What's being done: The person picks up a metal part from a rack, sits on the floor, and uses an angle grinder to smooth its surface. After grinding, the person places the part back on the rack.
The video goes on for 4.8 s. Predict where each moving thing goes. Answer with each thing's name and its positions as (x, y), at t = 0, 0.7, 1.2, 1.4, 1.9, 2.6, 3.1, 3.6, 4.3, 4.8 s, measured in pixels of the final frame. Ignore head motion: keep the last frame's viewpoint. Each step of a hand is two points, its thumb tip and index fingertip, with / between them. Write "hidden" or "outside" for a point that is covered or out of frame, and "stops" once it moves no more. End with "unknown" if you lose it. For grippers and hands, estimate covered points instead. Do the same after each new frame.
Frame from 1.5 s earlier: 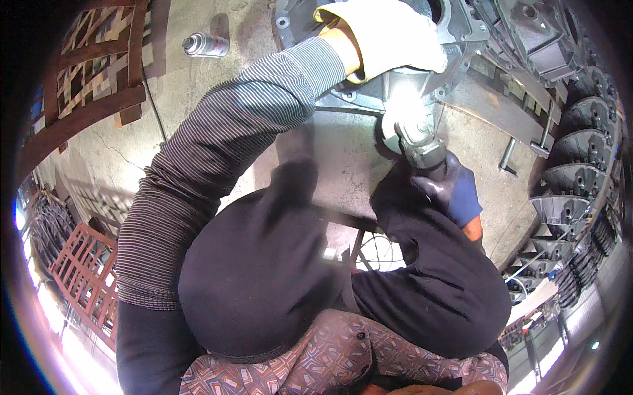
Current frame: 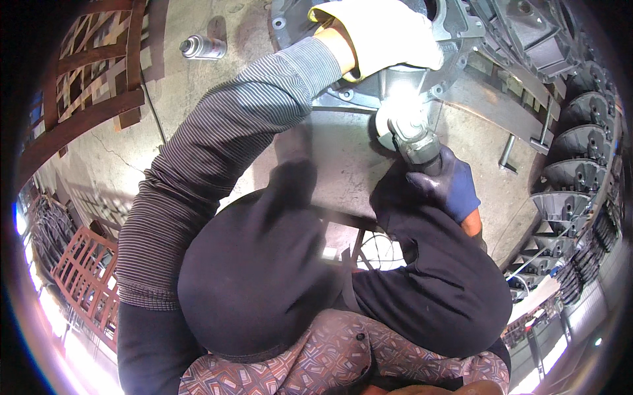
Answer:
angle grinder: (417, 144) (418, 144) (419, 149) (416, 147) (416, 146) (432, 165) (441, 166) (477, 182) (475, 181) hidden
aerosol spray can: (204, 47) (204, 47) (204, 47) (204, 47) (204, 47) (204, 47) (204, 47) (204, 47) (203, 52) (95, 54)
left hand: (422, 50)/(409, 48) (420, 49)/(411, 50) (421, 48)/(408, 46) (419, 48)/(409, 48) (423, 49)/(408, 46) (426, 50)/(418, 44) (410, 50)/(417, 48) (310, 27)/outside (217, 83)/(204, 69) (101, 96)/(93, 39)
right hand: (409, 177)/(428, 146) (410, 177)/(427, 146) (411, 181)/(428, 150) (409, 181)/(425, 147) (409, 179)/(427, 145) (427, 192)/(439, 171) (437, 188)/(442, 177) (466, 182)/(471, 184) (471, 185)/(479, 183) unknown

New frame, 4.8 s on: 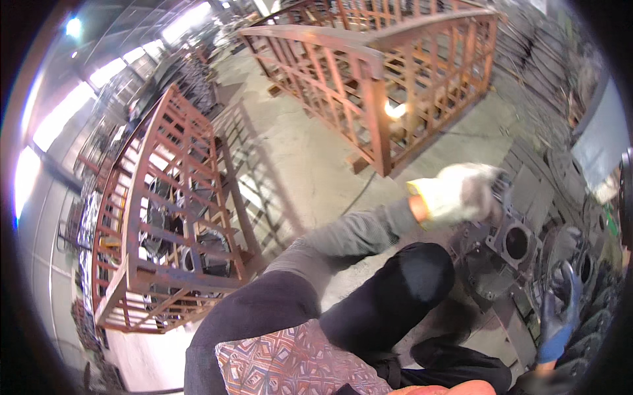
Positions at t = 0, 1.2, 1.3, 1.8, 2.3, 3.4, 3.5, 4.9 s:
aerosol spray can: (492, 193) (495, 346) (493, 347) (469, 310) (460, 304) (454, 303) (454, 303) hidden
left hand: (492, 205)/(494, 189) (486, 337)/(491, 350) (485, 335)/(492, 348) (540, 217)/(552, 204) (505, 222)/(528, 193) (529, 200)/(536, 196) (530, 199)/(535, 196) (521, 233)/(540, 217)
right hand: (551, 296)/(569, 268) (511, 344)/(538, 320) (506, 342)/(535, 317) (474, 293)/(491, 289) (459, 288)/(465, 294) (457, 288)/(474, 283) (457, 289)/(473, 283) (544, 233)/(562, 204)

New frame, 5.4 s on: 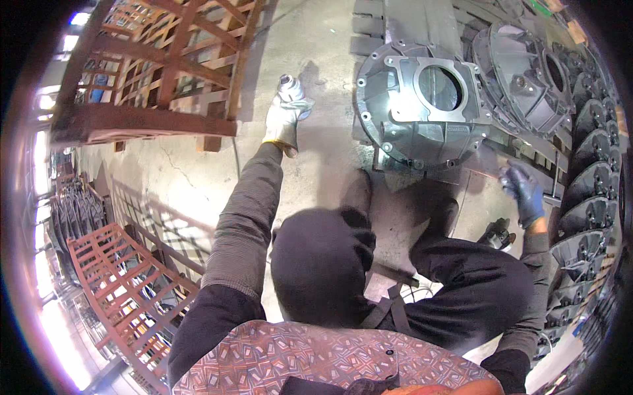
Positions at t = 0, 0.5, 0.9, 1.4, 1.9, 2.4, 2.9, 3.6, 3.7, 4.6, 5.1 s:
aerosol spray can: (288, 94) (304, 102) stops
gray metal bell housing: (423, 107) (423, 107) (426, 102) (442, 155) (461, 87) (424, 126) (420, 135) (415, 117) (417, 112) (430, 107) (424, 104)
left hand: (310, 102)/(295, 92) (283, 131)/(286, 111) (358, 95)/(362, 95) (345, 129)/(356, 116) (365, 98)/(337, 75) (351, 103)/(355, 104) (353, 109)/(354, 102) (390, 43)/(377, 24) (401, 40)/(383, 14) (396, 116)/(391, 86) (402, 143)/(412, 125)
right hand: (513, 167)/(507, 160) (492, 144)/(490, 138) (478, 126)/(472, 120) (500, 176)/(502, 162) (521, 128)/(532, 113) (484, 139)/(487, 139) (476, 150)/(485, 144) (459, 201)/(461, 198) (474, 200)/(470, 202) (496, 220)/(502, 212) (472, 271)/(475, 270)

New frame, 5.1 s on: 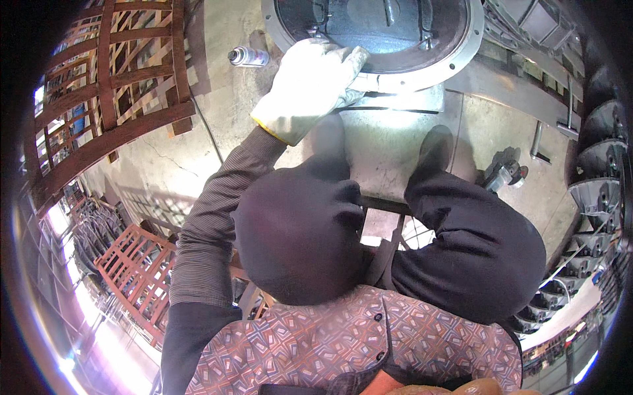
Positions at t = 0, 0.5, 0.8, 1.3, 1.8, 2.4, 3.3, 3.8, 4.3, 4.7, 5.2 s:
angle grinder: (500, 176) (569, 244) (543, 356) (421, 299) (409, 208) (389, 189) (387, 178) (388, 178) (388, 185) stops
gray metal bell housing: (374, 22) (375, 4) stops
left hand: (351, 73)/(358, 50) (349, 43)/(349, 23) (458, 351)/(503, 360) (460, 237)/(487, 191) (469, 176)/(472, 161) (445, 155)/(446, 148) (435, 158)/(445, 146) (439, 149)/(447, 139) (441, 151)/(450, 140) (447, 165)/(454, 154) (440, 159)/(445, 141)
right hand: (482, 207)/(487, 206) (560, 246)/(557, 220) (550, 334)/(546, 274) (447, 209)/(436, 188) (455, 191)/(424, 165) (441, 171)/(412, 150) (443, 165)/(412, 149) (442, 164)/(409, 150) (442, 165)/(410, 149) (450, 170)/(416, 152) (444, 167)/(408, 149)

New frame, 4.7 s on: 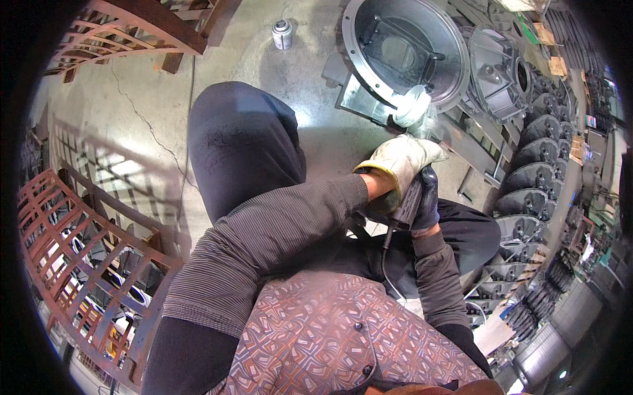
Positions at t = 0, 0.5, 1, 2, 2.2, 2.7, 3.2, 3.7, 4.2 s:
angle grinder: (413, 155) (410, 154) (412, 156) (531, 262) (493, 248) (414, 242) hidden hidden hidden
gray metal bell housing: (405, 51) (405, 51) (405, 51) (405, 51) (405, 51) (405, 51) (405, 51) (386, 61) (388, 107)
left hand: (436, 158)/(435, 156) (428, 155)/(428, 148) (429, 151)/(429, 150) (533, 266)/(536, 261) (530, 188)/(534, 169) (161, 12)/outside (349, 30)/(349, 29) (346, 42)/(321, 38) (344, 98)/(339, 94)
right hand: (428, 167)/(402, 153) (424, 164)/(397, 149) (425, 166)/(400, 152) (516, 268)/(513, 238) (484, 251)/(482, 241) (401, 242)/(408, 247) (461, 161)/(471, 151) (420, 19)/(425, 13) (438, 133)/(445, 128)

